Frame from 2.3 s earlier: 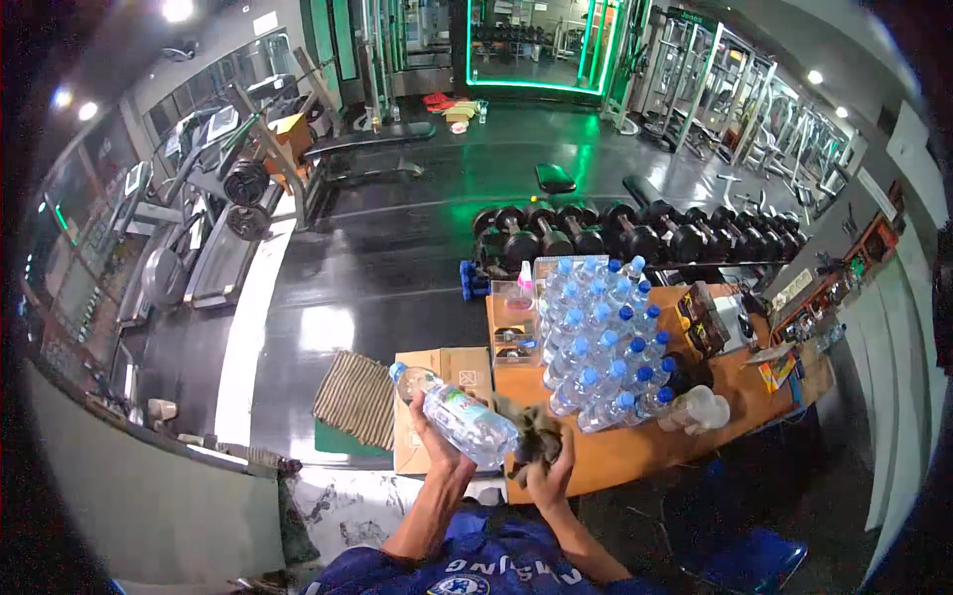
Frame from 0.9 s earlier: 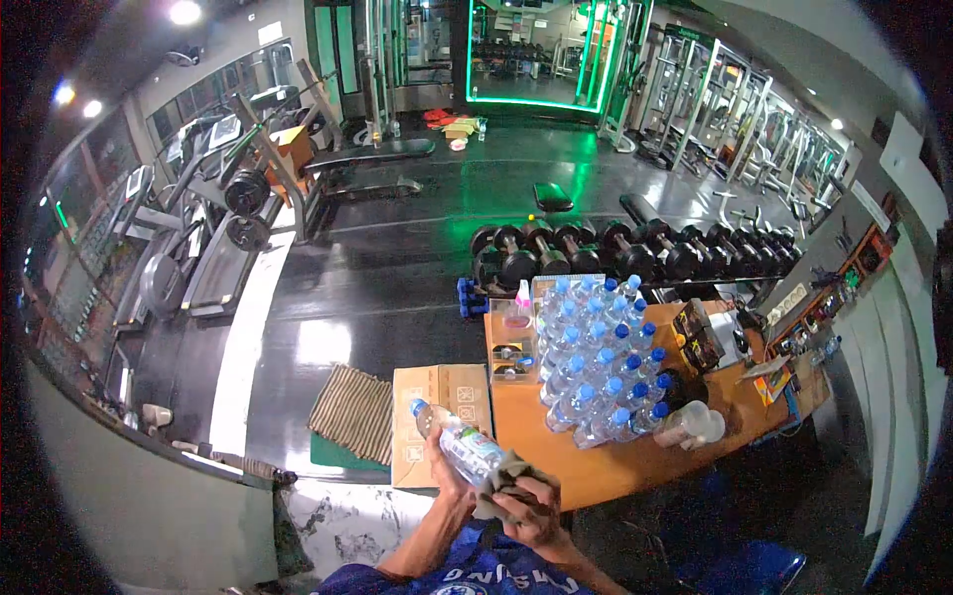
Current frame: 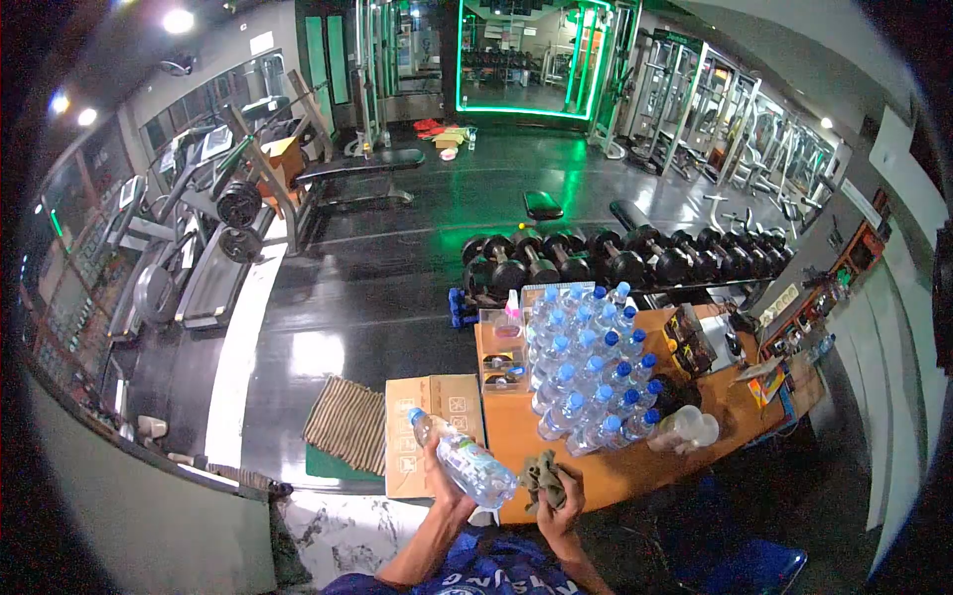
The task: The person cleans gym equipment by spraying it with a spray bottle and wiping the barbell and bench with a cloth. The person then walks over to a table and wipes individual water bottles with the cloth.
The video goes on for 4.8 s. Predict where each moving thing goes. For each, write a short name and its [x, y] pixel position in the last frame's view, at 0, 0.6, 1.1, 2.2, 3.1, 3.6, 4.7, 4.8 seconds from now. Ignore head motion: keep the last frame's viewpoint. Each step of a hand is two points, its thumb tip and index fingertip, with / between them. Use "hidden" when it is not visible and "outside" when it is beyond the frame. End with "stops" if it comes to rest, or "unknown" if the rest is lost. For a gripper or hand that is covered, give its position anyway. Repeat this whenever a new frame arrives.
olive green cloth: [543, 480] [537, 491] [527, 499] [544, 486] [551, 480] [510, 469] [555, 473] [562, 466]
clear water bottle with light blue cap: [465, 460] [473, 462] [469, 469] [465, 479] [455, 475] [482, 504] [507, 507] [499, 505]
left hand: [431, 437]/[464, 439] [443, 438]/[477, 442] [444, 446]/[474, 451] [433, 455]/[463, 457] [456, 476]/[461, 465] [479, 526]/[469, 492] [504, 532]/[494, 495] [507, 531]/[498, 501]
right hand: [542, 486]/[554, 468] [530, 503]/[537, 488] [519, 515]/[519, 503] [533, 494]/[547, 477] [554, 492]/[567, 477] [523, 476]/[512, 452] [566, 469]/[555, 452] [569, 471]/[571, 449]

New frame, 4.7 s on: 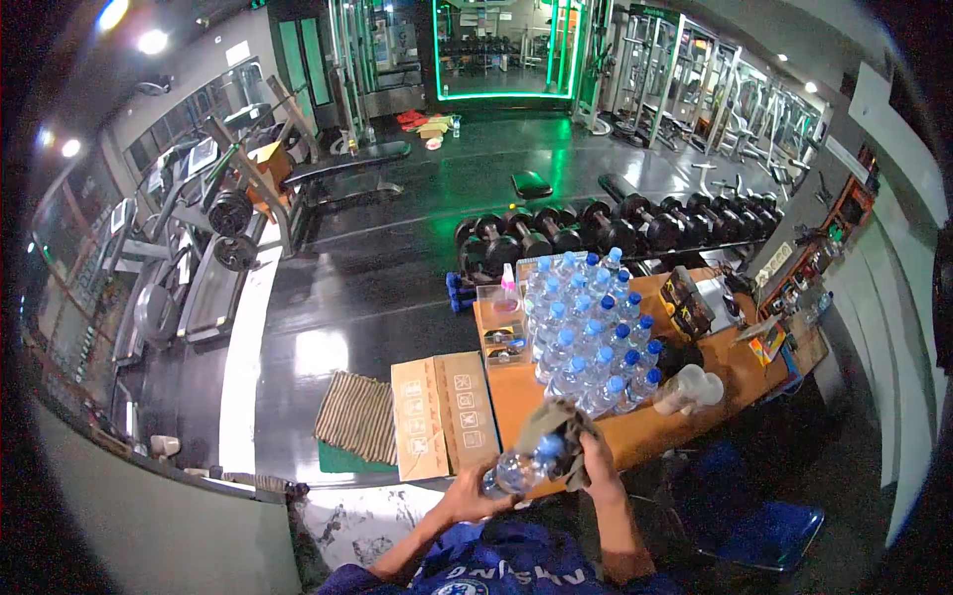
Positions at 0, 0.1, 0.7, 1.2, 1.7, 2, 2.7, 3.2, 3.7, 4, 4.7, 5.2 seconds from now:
olive green cloth: [561, 431] [568, 426] [528, 532] outside [598, 583] [600, 570] [599, 524] [612, 550] outside outside hidden hidden
clear water bottle with light blue cap: [518, 472] [509, 469] [504, 483] [495, 522] [508, 512] [503, 502] [522, 433] [589, 457] outside hidden hidden hidden
left hand: [517, 497]/[504, 462] [519, 495]/[508, 467] [477, 466]/[508, 472] [450, 480]/[519, 497] [478, 480]/[527, 494] [470, 457]/[526, 483] [499, 380]/[553, 420] [586, 398]/[619, 453] [707, 579]/[706, 593] unknown
right hand: [572, 426]/[560, 411] [576, 429]/[575, 408] [529, 543]/[530, 524] outside/[610, 594] outside/[610, 582] [601, 584]/[617, 577] [588, 539]/[613, 528] [609, 566]/[633, 560] outside unknown

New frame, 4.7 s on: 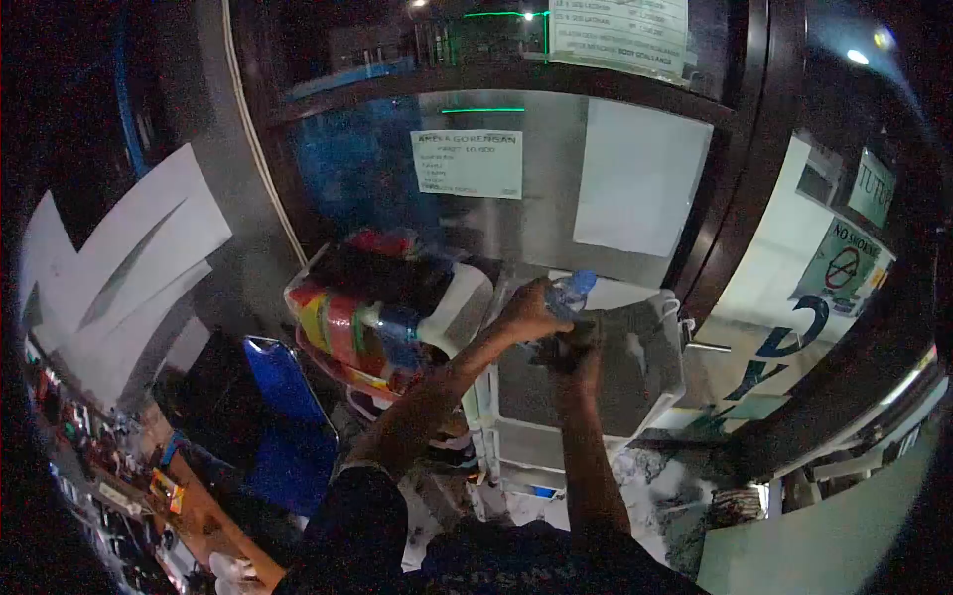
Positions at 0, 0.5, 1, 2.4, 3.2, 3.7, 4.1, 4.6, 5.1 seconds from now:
olive green cloth: [566, 348] [551, 325] [546, 323] outside outside outside outside outside outside
clear water bottle with light blue cap: [563, 302] [535, 300] [519, 303] hidden hidden hidden hidden hidden hidden
left hand: [569, 326]/[551, 279] [549, 315]/[532, 273] [537, 285]/[527, 241] outside outside outside outside outside outside
right hand: [600, 333]/[577, 319] [562, 315]/[556, 301] [566, 310]/[546, 306] outside outside outside outside outside outside

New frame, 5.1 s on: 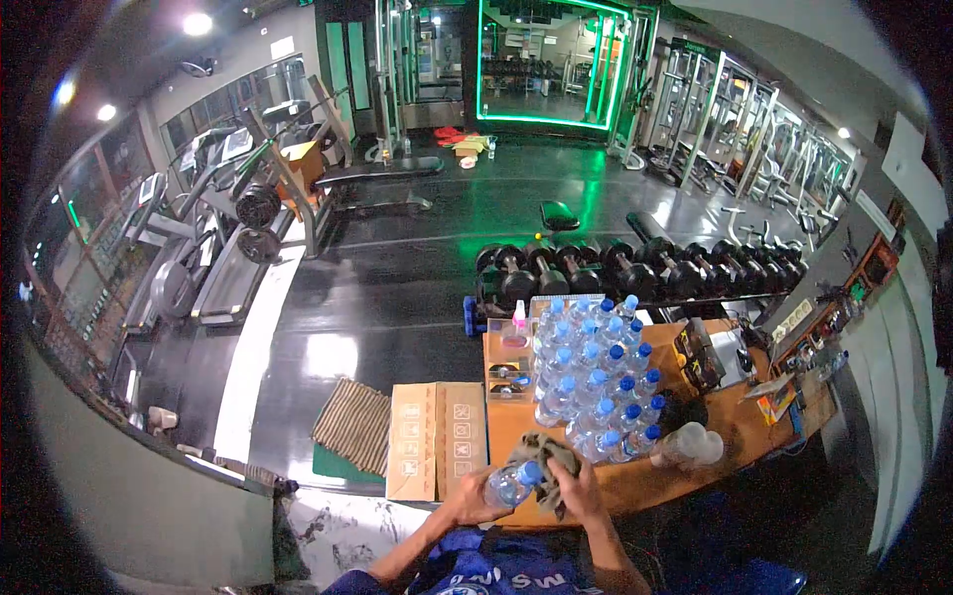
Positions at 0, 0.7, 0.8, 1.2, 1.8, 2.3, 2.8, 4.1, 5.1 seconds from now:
olive green cloth: [548, 461] [558, 447] [567, 445] [539, 452] [536, 453] [518, 454] [540, 445] [496, 435] [532, 445]
clear water bottle with light blue cap: [511, 485] [511, 480] [511, 478] [513, 480] [509, 480] [498, 486] [495, 479] [489, 496] [486, 491]
left hand: [512, 507]/[509, 474] [509, 503]/[505, 470] [510, 501]/[506, 468] [509, 502]/[509, 465] [507, 500]/[507, 466] [502, 503]/[499, 473] [499, 501]/[493, 473] [468, 456]/[483, 450] [463, 454]/[502, 470]
right hand: [547, 463]/[550, 447] [561, 453]/[574, 436] [555, 452]/[559, 430] [541, 453]/[543, 435] [538, 458]/[537, 441] [523, 464]/[526, 437] [551, 439]/[542, 426] [502, 463]/[500, 436] [529, 459]/[532, 431]

